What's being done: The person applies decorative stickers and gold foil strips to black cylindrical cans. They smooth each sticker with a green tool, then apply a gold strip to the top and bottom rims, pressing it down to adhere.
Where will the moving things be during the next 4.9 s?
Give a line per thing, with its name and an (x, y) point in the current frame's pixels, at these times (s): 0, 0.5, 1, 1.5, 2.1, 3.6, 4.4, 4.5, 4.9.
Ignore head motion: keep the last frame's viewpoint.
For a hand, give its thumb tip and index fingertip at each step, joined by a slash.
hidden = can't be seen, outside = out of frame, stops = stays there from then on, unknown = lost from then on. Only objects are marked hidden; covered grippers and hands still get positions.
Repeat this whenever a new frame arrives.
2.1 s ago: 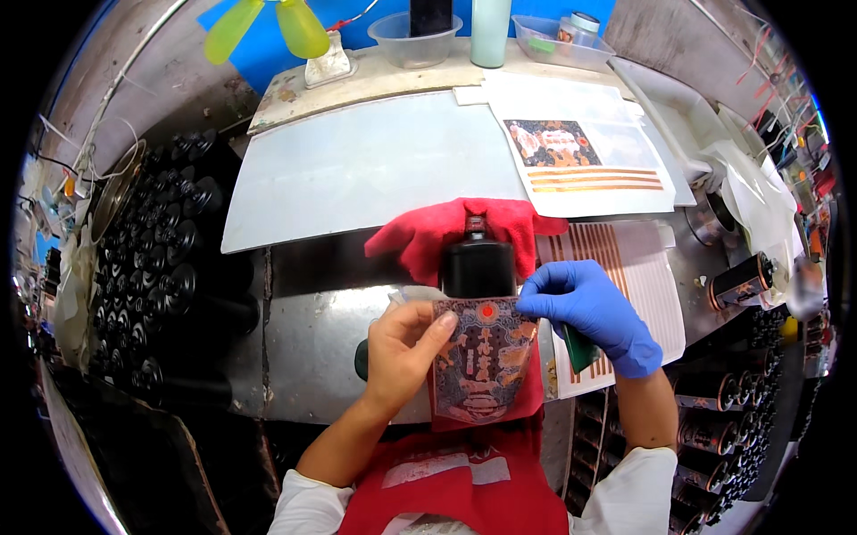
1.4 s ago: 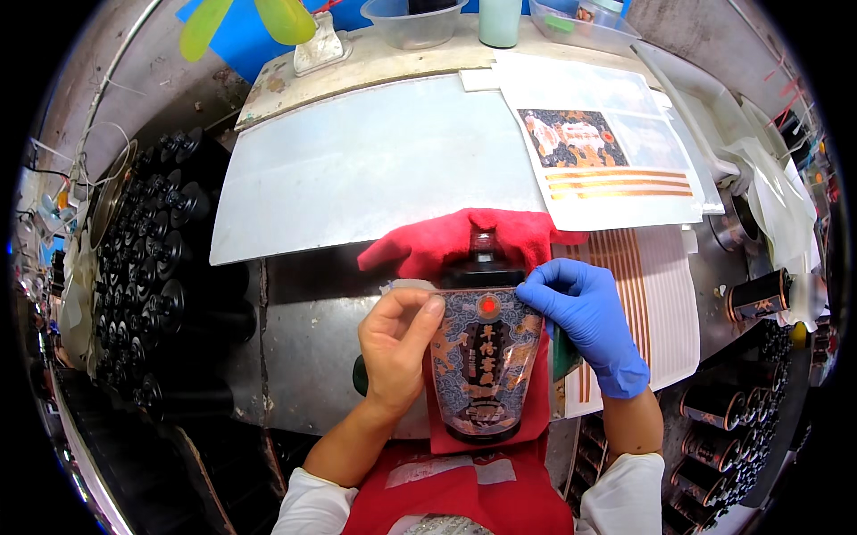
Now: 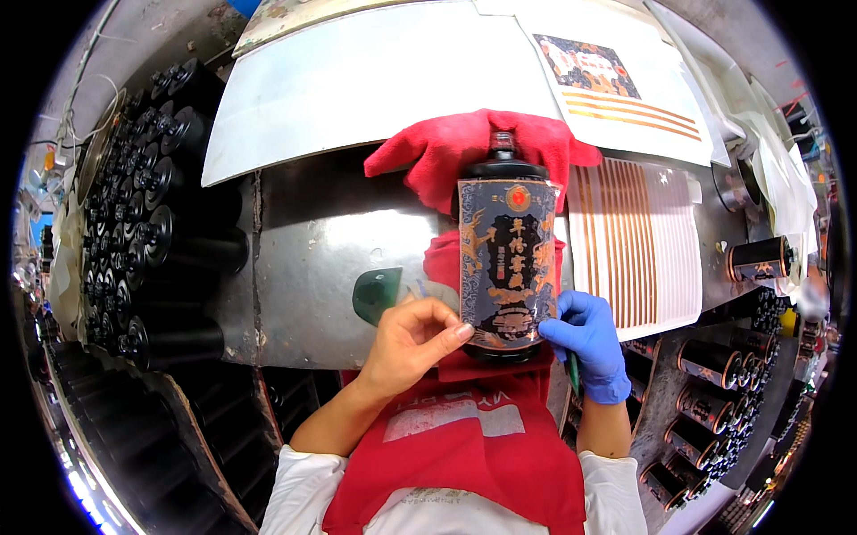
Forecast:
green squeegee: (573, 373) (555, 364) (556, 280) (566, 327) (616, 289) (543, 265) (561, 284) (552, 279) (531, 334)
green squeegee: (376, 294) (376, 294) (376, 294) (376, 294) (376, 294) (473, 267) (440, 297) (431, 296) (367, 295)
left hand: (462, 334)/(458, 328) (498, 317)/(467, 234) (495, 258)/(454, 190) (449, 199)/(467, 185) (445, 249)/(442, 212) (469, 246)/(448, 225) (435, 282)/(422, 267) (426, 280)/(415, 267) (369, 285)/(355, 272)
right hand: (538, 326)/(550, 324) (529, 304)/(529, 264) (540, 200)/(513, 236) (531, 252)/(519, 225) (607, 301)/(611, 252) (554, 252)/(575, 217) (567, 275)/(577, 247) (561, 266)/(569, 240) (547, 335)/(561, 332)

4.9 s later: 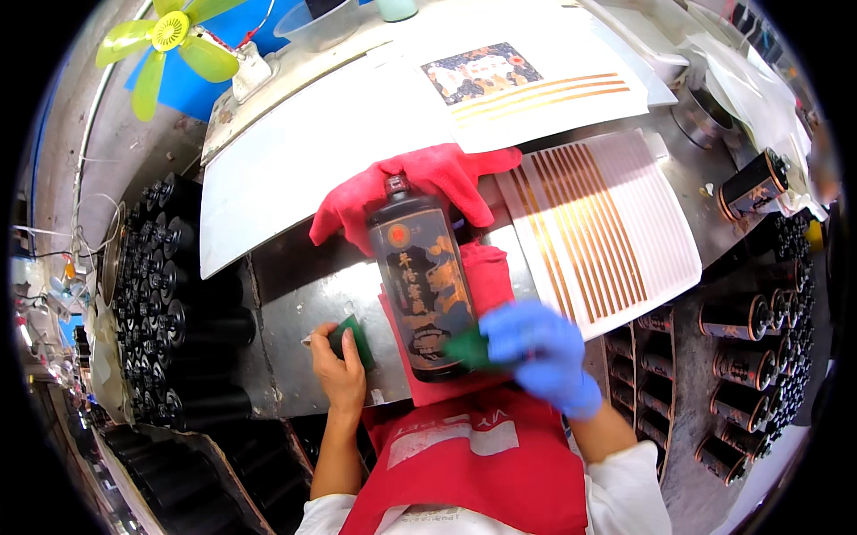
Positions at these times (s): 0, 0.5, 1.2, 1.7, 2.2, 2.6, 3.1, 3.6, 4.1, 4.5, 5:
patterned decorative sticker: (423, 289) (424, 292) (443, 285) (439, 286) (438, 285) (439, 285) (441, 287) (432, 280) (437, 287) (438, 287) (402, 270)
green squeegee: (471, 349) (449, 194) (447, 396) (517, 372) (627, 159) (626, 171) (660, 294) (662, 267) (597, 251) (657, 314) (616, 436)
gold foil strip: (544, 102) (544, 102) (544, 102) (544, 102) (550, 115) (569, 107) (597, 225) (605, 233) (574, 206) (628, 252) (553, 327)
left hand: (349, 333)/(336, 325) (448, 363)/(397, 310) (444, 360)/(405, 324) (467, 369)/(388, 306) (463, 357)/(394, 294) (467, 355)/(399, 297) (463, 355)/(398, 299) (468, 355)/(397, 293) (462, 358)/(401, 304) (462, 360)/(396, 300) (483, 417)/(454, 325)
right hand: (495, 346)/(498, 341) (455, 207)/(455, 190) (473, 386)/(455, 374) (516, 386)/(514, 364) (633, 118)/(620, 92) (619, 135)/(624, 121) (640, 242)/(651, 221) (657, 215)/(667, 204) (576, 211)/(585, 202) (612, 262)/(620, 248) (560, 400)/(577, 365)

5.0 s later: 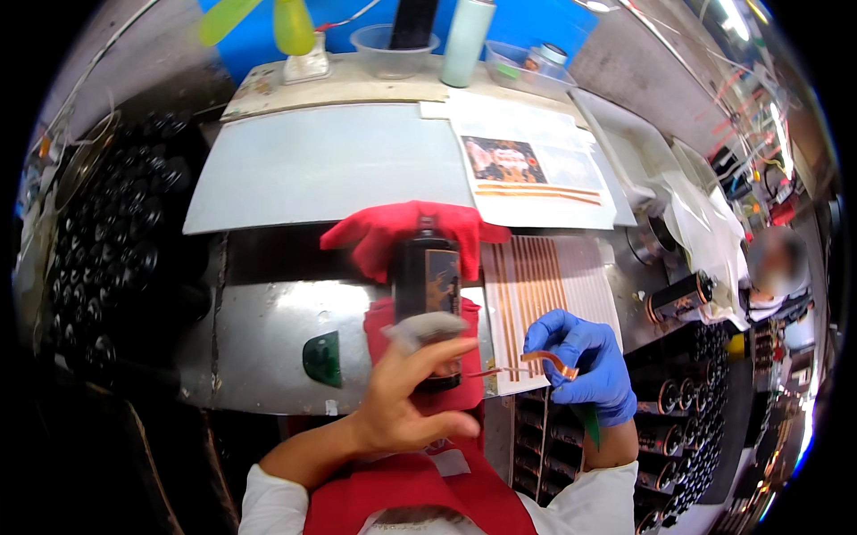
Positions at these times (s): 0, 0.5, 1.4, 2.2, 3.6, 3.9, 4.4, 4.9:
black cylindrical bottle: (428, 301) (428, 301) (428, 301) (428, 301) (421, 313) (419, 320) (421, 314) (421, 313)
patterned decorative sticker: (443, 292) (443, 292) (443, 292) (443, 292) (415, 300) (401, 298) hidden hidden
green squeegee: (588, 420) (571, 408) (519, 301) (521, 297) (539, 295) (518, 296) (513, 297) (495, 304)
gold foil strip: (532, 357) (505, 354) (457, 265) (455, 266) (435, 267) (428, 271) (425, 270) (419, 270)
left hand: (477, 418)/(472, 340) (463, 349)/(465, 352) (400, 261)/(397, 266) (407, 254)/(387, 248) (435, 382)/(458, 356) (421, 399)/(430, 358) (453, 399)/(452, 352) (462, 403)/(458, 344)
right hand: (547, 398)/(562, 373) (513, 388)/(521, 363) (481, 254)/(483, 261) (483, 256)/(484, 262) (491, 252)/(490, 257) (478, 257)/(477, 260) (468, 255)/(468, 262) (455, 254)/(457, 260)

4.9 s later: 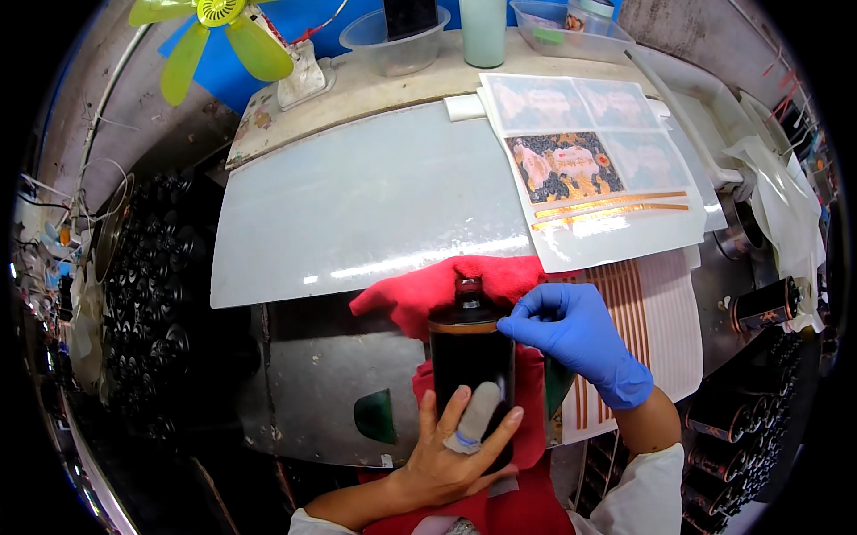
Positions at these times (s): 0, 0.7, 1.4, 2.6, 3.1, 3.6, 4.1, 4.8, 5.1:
patterned decorative sticker: hidden (503, 394) (503, 393) hidden (484, 391) (447, 387) (467, 388) (495, 387) (502, 384)
green squeegee: (556, 383) (578, 391) (580, 398) (578, 346) (548, 329) (543, 331) (536, 329) (559, 333) (674, 270)
gold foil strip: (469, 328) (481, 326) (487, 325) (468, 320) (480, 316) (476, 315) stops
left hand: (514, 472)/(511, 420) (460, 324)/(404, 266) (468, 316)/(414, 258) (535, 479)/(527, 428) (480, 467)/(439, 399) (475, 466)/(429, 386) (468, 468)/(425, 400) (476, 446)/(424, 387) (478, 447)/(433, 390)
right hand: (507, 322)/(512, 322) (544, 339)/(540, 348) (549, 342)/(544, 353) (585, 330)/(595, 285) (551, 319)/(571, 284) (546, 320)/(562, 288) (540, 315)/(556, 284) (568, 327)/(583, 296) (688, 231)/(686, 201)

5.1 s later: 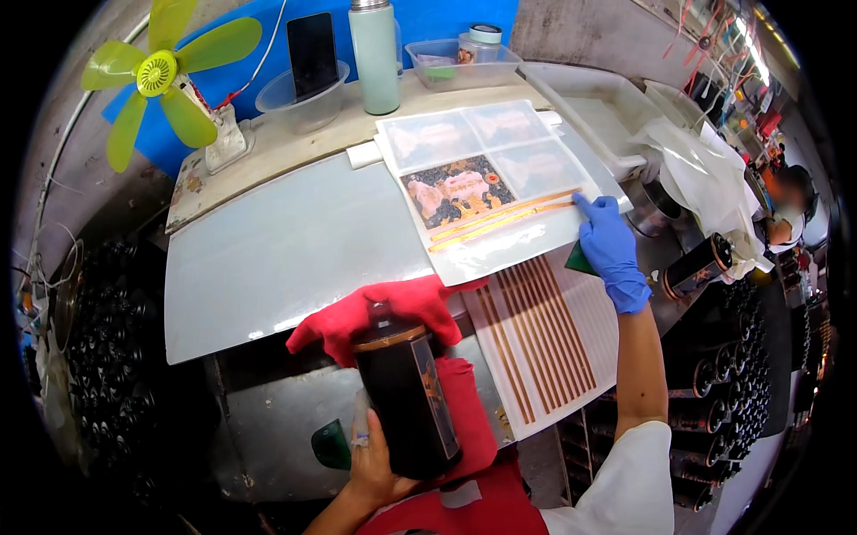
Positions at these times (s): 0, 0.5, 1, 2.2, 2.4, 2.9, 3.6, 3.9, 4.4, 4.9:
patterned decorative sticker: (435, 395) (434, 395) hidden (425, 387) (426, 390) (426, 390) (426, 390) (426, 391) (422, 393) (397, 395)
green squeegee: (580, 259) (588, 326) (551, 298) (618, 463) (585, 488) (569, 480) (556, 454) (554, 452) (549, 446) (544, 458)
gold foil strip: (390, 338) (388, 340) (385, 331) (383, 319) (383, 325) (383, 325) (383, 325) (383, 325) (383, 324) (381, 317)
gold foil strip: (506, 223) (525, 247) (491, 241) (543, 431) (500, 460) (474, 483) (470, 447) (469, 452) (456, 454) (447, 462)
left hand: (432, 457)/(373, 410) (435, 461)/(366, 413) (441, 470)/(374, 416) (428, 456)/(373, 413) (440, 478)/(375, 434) (424, 501)/(424, 496) (412, 473)/(398, 466) (429, 467)/(383, 435) (415, 474)/(376, 421) (425, 470)/(371, 416)
right hand: (586, 222)/(579, 196) (587, 287)/(593, 281) (530, 261)/(524, 260) (575, 434)/(567, 422) (538, 470)/(525, 461) (530, 464)/(527, 457) (514, 430)/(516, 428) (512, 430)/(513, 428) (504, 425)/(506, 423) (499, 438)/(499, 435)

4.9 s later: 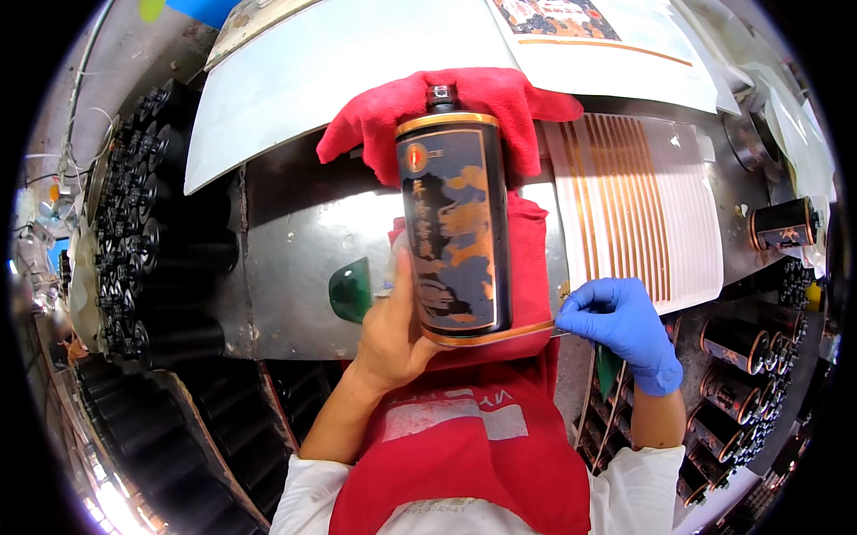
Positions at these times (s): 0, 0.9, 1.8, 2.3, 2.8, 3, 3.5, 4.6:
patterned decorative sticker: (449, 229) (415, 230) hidden hidden (503, 226) (494, 227) (500, 226) (501, 224)
green squeegee: (607, 368) (576, 377) (564, 390) (553, 385) (551, 388) (561, 381) (554, 357) (583, 300)
gold foil strip: (490, 337) (475, 341) (483, 338) (463, 341) (467, 339) (466, 338) (470, 336) (493, 333)
left hand: (459, 342)/(409, 252) (464, 331)/(398, 241) (499, 349)/(467, 256) (480, 350)/(413, 249) (489, 332)/(433, 236) (486, 350)/(418, 237) (478, 331)/(422, 221) (486, 328)/(414, 208)
right hand: (562, 322)/(562, 318) (531, 327)/(532, 321) (516, 333)/(519, 327) (508, 330)/(510, 323) (505, 331)/(508, 330) (519, 318)/(521, 318) (521, 286)/(514, 296) (584, 251)/(560, 251)

